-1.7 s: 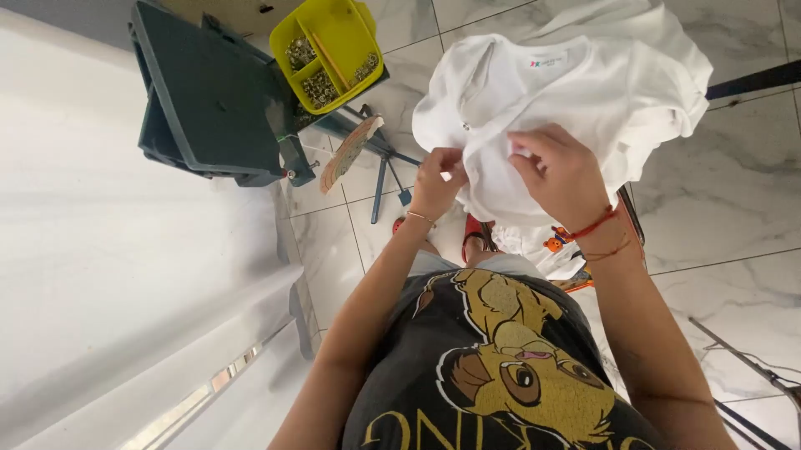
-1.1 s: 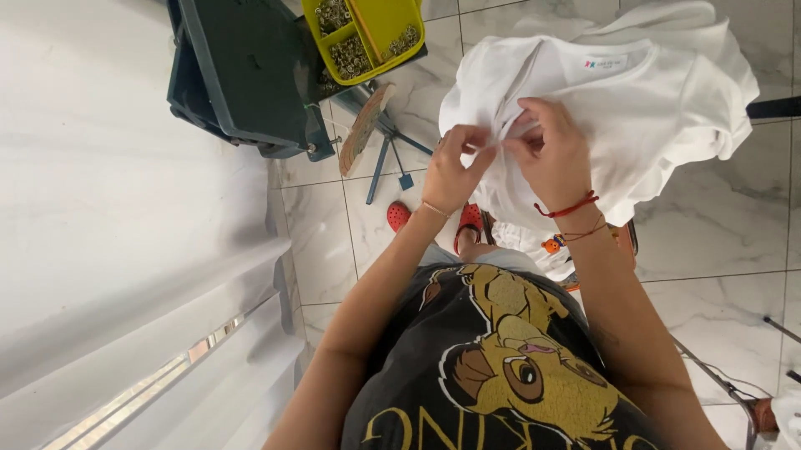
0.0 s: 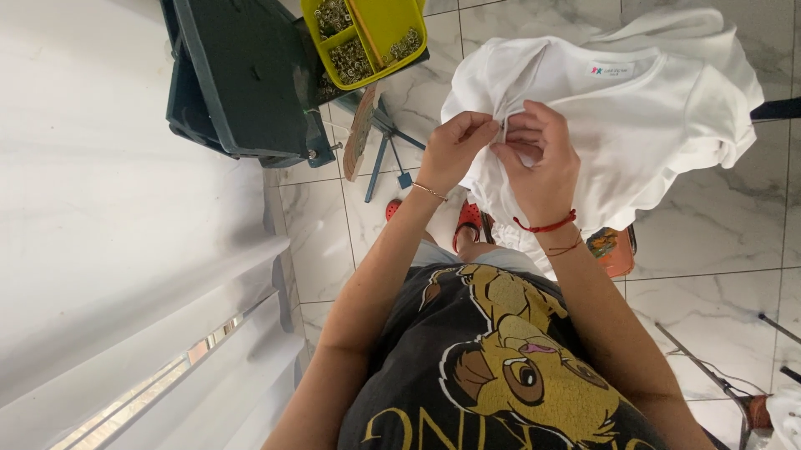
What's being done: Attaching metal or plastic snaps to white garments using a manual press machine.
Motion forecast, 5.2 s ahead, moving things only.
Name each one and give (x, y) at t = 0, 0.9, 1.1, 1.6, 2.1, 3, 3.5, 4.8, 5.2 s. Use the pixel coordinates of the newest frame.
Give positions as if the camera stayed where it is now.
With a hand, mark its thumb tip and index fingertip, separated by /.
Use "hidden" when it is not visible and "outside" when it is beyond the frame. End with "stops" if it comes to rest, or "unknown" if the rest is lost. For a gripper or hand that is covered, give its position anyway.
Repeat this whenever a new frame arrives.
white baby bodysuit with snaps: (588, 122) (589, 122) (540, 137) (306, 253) (316, 233) (302, 194) (309, 194) (313, 224) (355, 199)
left hand: (495, 124)/(494, 125) (507, 158)/(503, 158) (466, 182)/(471, 182) (323, 255)/(342, 209) (314, 200)/(316, 197) (306, 161)/(313, 164) (307, 162)/(315, 161) (303, 228)/(280, 225) (367, 216)/(350, 205)
right hand: (496, 139)/(527, 102) (525, 161)/(556, 139) (519, 189)/(551, 163) (369, 255)/(366, 239) (315, 193)/(319, 189) (269, 142)/(294, 150) (297, 152)/(312, 147) (345, 214)/(335, 202) (391, 208)/(385, 184)

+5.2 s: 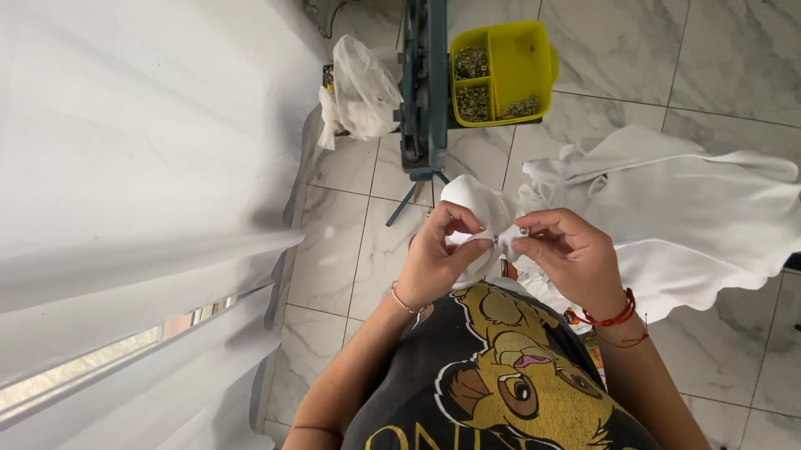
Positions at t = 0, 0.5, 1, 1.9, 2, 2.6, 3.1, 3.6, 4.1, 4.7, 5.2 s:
white baby bodysuit with snaps: (482, 225) (507, 241) (498, 236) (611, 396) (612, 393) (562, 351) (612, 377) outside outside outside outside
green-handled thread snips: hidden hidden hidden hidden hidden (594, 335) (616, 392) outside outside outside outside
left hand: (486, 243)/(472, 228) (523, 250)/(526, 251) (510, 263)/(511, 259) (598, 434)/(582, 433) (604, 430)/(594, 430) (558, 381)/(553, 386) (609, 406)/(606, 408) outside outside outside outside
right hand: (516, 242)/(517, 221) (541, 248)/(532, 242) (522, 250)/(519, 251) (581, 393)/(583, 388) (584, 389)/(586, 384) (582, 337)/(596, 345) (620, 391)/(616, 394) outside outside outside outside

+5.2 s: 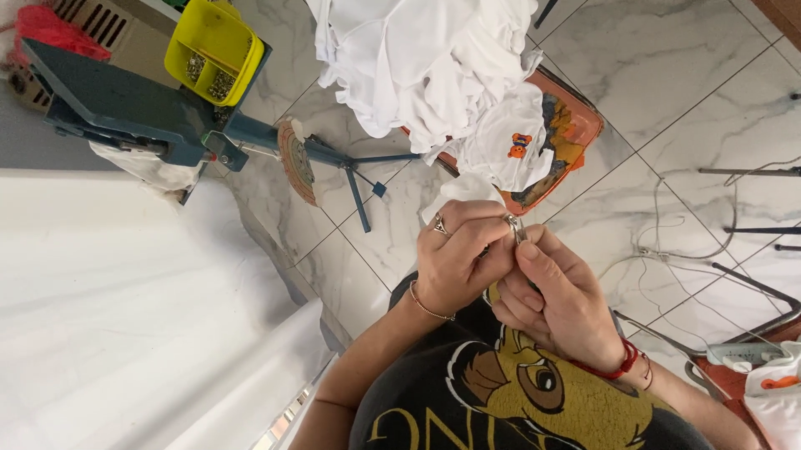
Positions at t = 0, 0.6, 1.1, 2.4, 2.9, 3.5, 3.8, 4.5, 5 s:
white baby bodysuit with snaps: (466, 194) (476, 189) (482, 184) (472, 184) (468, 182) (470, 176) (468, 178) (475, 181) (468, 180)
green-handled thread snips: (522, 238) (523, 233) (524, 230) (515, 229) (515, 227) (511, 222) (532, 229) (534, 232) (540, 244)
left hand: (503, 225)/(507, 232) (508, 221)/(502, 234) (509, 221)/(506, 227) (502, 214)/(499, 223) (495, 210)/(496, 226) (497, 210)/(495, 218) (490, 213)/(495, 227) (494, 214)/(495, 231) (499, 219)/(498, 234)
right hand: (528, 248)/(514, 260) (525, 241)/(519, 261) (524, 239)/(512, 248) (521, 234)/(525, 266) (520, 236)/(518, 252) (519, 229)/(510, 248) (519, 230)/(517, 241) (517, 231)/(518, 238) (523, 234)/(529, 234)

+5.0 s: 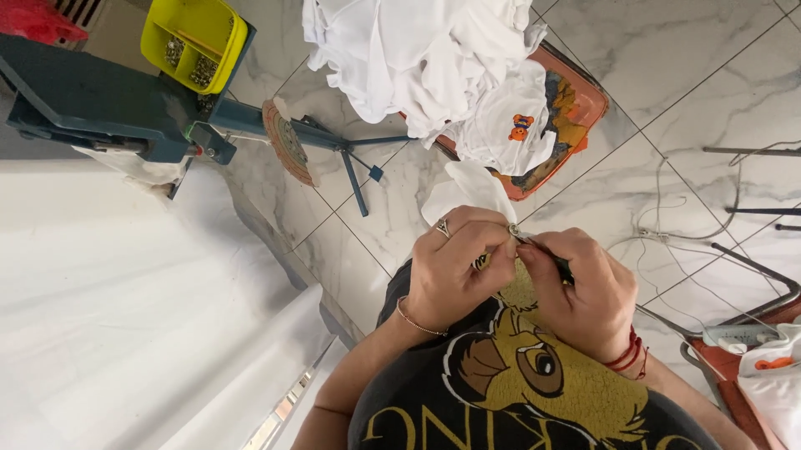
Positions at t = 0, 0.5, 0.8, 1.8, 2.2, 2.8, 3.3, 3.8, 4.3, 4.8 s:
white baby bodysuit with snaps: (469, 190) (472, 189) (477, 185) (476, 179) (485, 183) (476, 185) (498, 191) (502, 203) (488, 205) (501, 214)
green-handled thread snips: (546, 255) (519, 238) (520, 234) (543, 239) (527, 240) (520, 242) (615, 246) (599, 225) (632, 235) (602, 228)
left hand: (503, 233)/(502, 249) (499, 232)/(502, 242) (501, 228)/(502, 238) (507, 220)/(500, 234) (507, 230)/(503, 246) (501, 237)/(497, 248) (505, 226)/(506, 223) (507, 226)/(513, 227) (504, 239)/(513, 248) (510, 238)/(506, 248)
right hand: (527, 243)/(534, 243) (531, 240)/(523, 264) (533, 239)/(525, 262) (521, 244)/(518, 245) (530, 248)/(523, 279) (523, 252)/(515, 271) (570, 244)/(604, 250) (532, 228)/(538, 222) (611, 223)/(559, 224) (592, 232)/(579, 251)

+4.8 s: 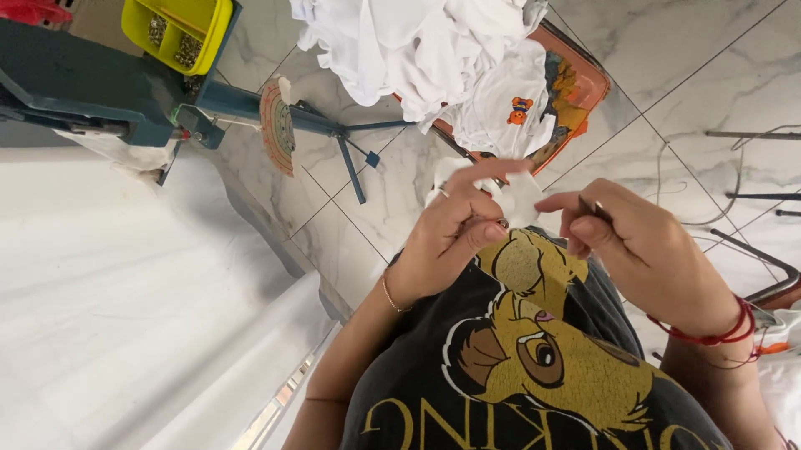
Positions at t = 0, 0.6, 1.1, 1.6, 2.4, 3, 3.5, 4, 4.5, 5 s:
white baby bodysuit with snaps: (491, 198) (486, 190) (486, 179) (535, 164) (554, 141) (505, 153) (500, 175) (503, 184) (494, 174) (480, 172)
green-handled thread snips: (596, 212) (539, 225) (556, 205) (669, 175) (615, 192) (589, 213) (588, 202) (592, 209) (586, 210) (553, 223)
left hand: (500, 222)/(496, 233) (493, 217)/(511, 226) (513, 206)/(521, 200) (474, 163)/(492, 152) (579, 199)/(572, 168) (548, 197)/(539, 180) (528, 201)/(532, 191) (535, 213)/(529, 209) (526, 210)/(514, 225) (518, 212)/(520, 212)
right hand: (585, 217)/(572, 236) (543, 230)/(535, 254) (515, 214)/(524, 191) (624, 171)/(651, 170) (572, 197)/(575, 192) (548, 212)/(557, 203) (540, 200)/(552, 188) (551, 210)/(568, 201) (578, 216)/(557, 230) (547, 236)/(540, 260)

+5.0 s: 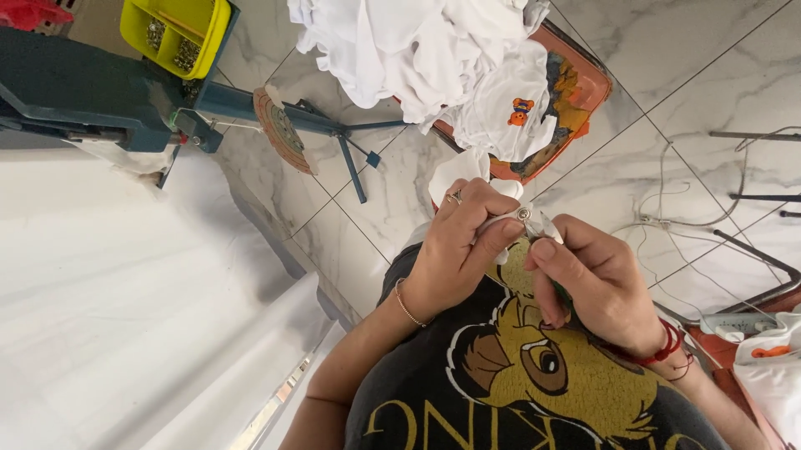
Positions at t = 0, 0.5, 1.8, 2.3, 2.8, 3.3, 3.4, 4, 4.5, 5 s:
green-handled thread snips: (546, 233) (544, 232) (557, 240) (553, 232) (546, 224) (543, 232) (544, 232) (537, 222) (533, 218) (544, 233)
left hand: (510, 223)/(512, 221) (514, 221)/(507, 223) (517, 222)/(506, 236) (513, 220)/(502, 238) (509, 217)/(501, 234) stops
right hand: (539, 245)/(533, 269) (539, 242)/(530, 267) (535, 233)/(543, 246) (532, 233)/(541, 266) (530, 227)/(533, 256) (536, 223)/(534, 260) (536, 220)/(534, 257) (532, 217)/(549, 223) (540, 202)/(539, 213) (538, 220)/(534, 237)

